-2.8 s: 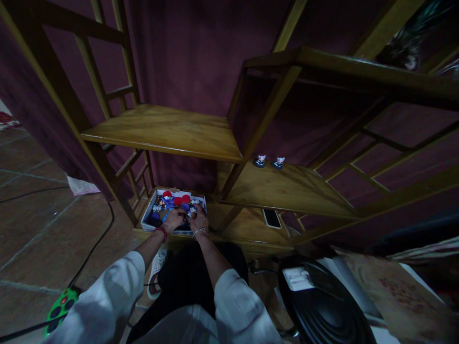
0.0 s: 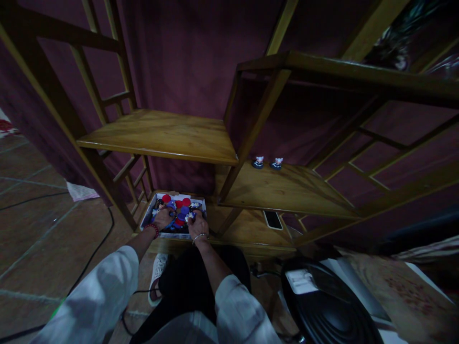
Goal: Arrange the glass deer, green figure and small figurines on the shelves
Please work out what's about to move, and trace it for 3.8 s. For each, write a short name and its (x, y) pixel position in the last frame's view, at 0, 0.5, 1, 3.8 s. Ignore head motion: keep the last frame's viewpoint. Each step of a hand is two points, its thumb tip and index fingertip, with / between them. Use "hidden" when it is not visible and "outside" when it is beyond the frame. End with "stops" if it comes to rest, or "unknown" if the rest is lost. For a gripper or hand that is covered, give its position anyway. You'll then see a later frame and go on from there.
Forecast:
left hand: (173, 215)/(175, 215) (173, 219)/(175, 213) (169, 210)/(169, 210) (184, 219)/(184, 210)

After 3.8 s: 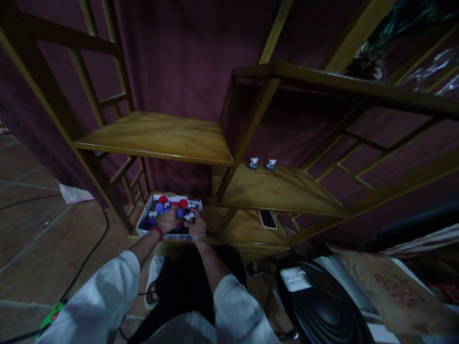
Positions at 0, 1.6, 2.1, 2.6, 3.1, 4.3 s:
small white figurine with purple base: (189, 216) (187, 216) (192, 218) (196, 219) (199, 221) (200, 221)
left hand: (180, 220)/(180, 211) (187, 222)/(188, 209) (189, 224)/(191, 210) (193, 224)/(193, 211) (195, 226)/(196, 210) (197, 229)/(198, 213)
right hand: (193, 220)/(190, 210) (192, 216)/(193, 210) (194, 220)/(196, 214) (198, 222)/(200, 215) (201, 221)/(203, 214) (202, 226)/(202, 218)

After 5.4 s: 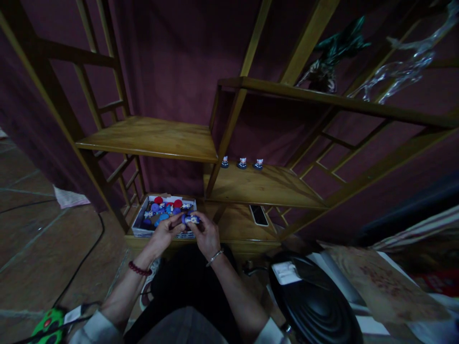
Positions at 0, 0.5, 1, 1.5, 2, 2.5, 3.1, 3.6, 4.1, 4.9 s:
small white figurine with purple base: (190, 220) (192, 221) (187, 222) (180, 219) (177, 218) (177, 216) (177, 215) (177, 215) (176, 215) (175, 220)
left hand: (188, 225)/(188, 213) (189, 228)/(191, 215) (189, 228)/(193, 216) (184, 222)/(185, 218) (176, 213)/(177, 214) (177, 212)/(178, 214) (177, 214)/(175, 214) (178, 216)/(176, 213) (178, 216)/(176, 213) (180, 225)/(177, 219)
right hand: (190, 222)/(189, 216) (193, 224)/(190, 216) (191, 227)/(183, 216) (184, 225)/(182, 207) (178, 228)/(182, 213) (178, 225)/(181, 211) (179, 226)/(185, 211) (180, 226)/(184, 211) (179, 226)/(183, 210) (179, 228)/(178, 217)

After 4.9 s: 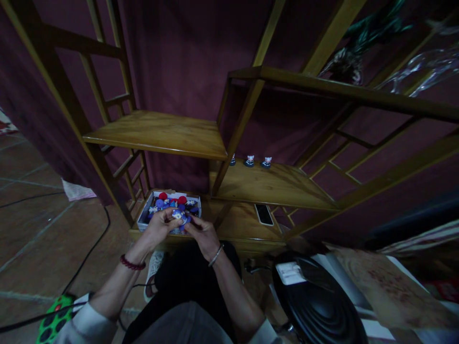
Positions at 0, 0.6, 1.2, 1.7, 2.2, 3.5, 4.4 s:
small white figurine with purple base: (181, 217) (182, 218) (184, 214) (186, 211) (186, 209) (183, 216) (184, 220)
left hand: (186, 222)/(183, 217) (186, 223)/(185, 216) (186, 218)/(186, 212) (185, 217)/(187, 206) (182, 220)/(183, 205) (180, 221)/(183, 213) (183, 222)/(183, 218)
right hand: (185, 225)/(184, 215) (187, 224)/(185, 218) (186, 223)/(185, 208) (189, 218)/(189, 206) (185, 213)/(185, 206) (185, 218)/(184, 214) (186, 223)/(185, 217)

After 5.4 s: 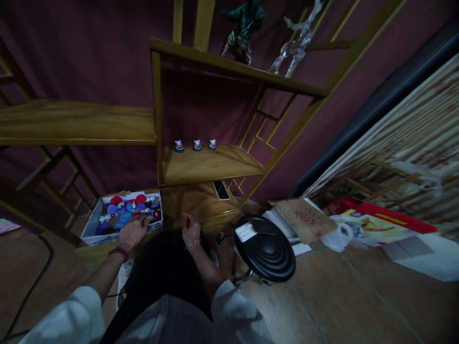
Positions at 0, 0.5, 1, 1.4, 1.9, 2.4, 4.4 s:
right hand: (187, 219)/(182, 214) (187, 229)/(181, 224) (183, 232)/(177, 226) (179, 233)/(172, 228) (179, 234)/(173, 228) (179, 234)/(172, 229) (144, 223)/(144, 221)

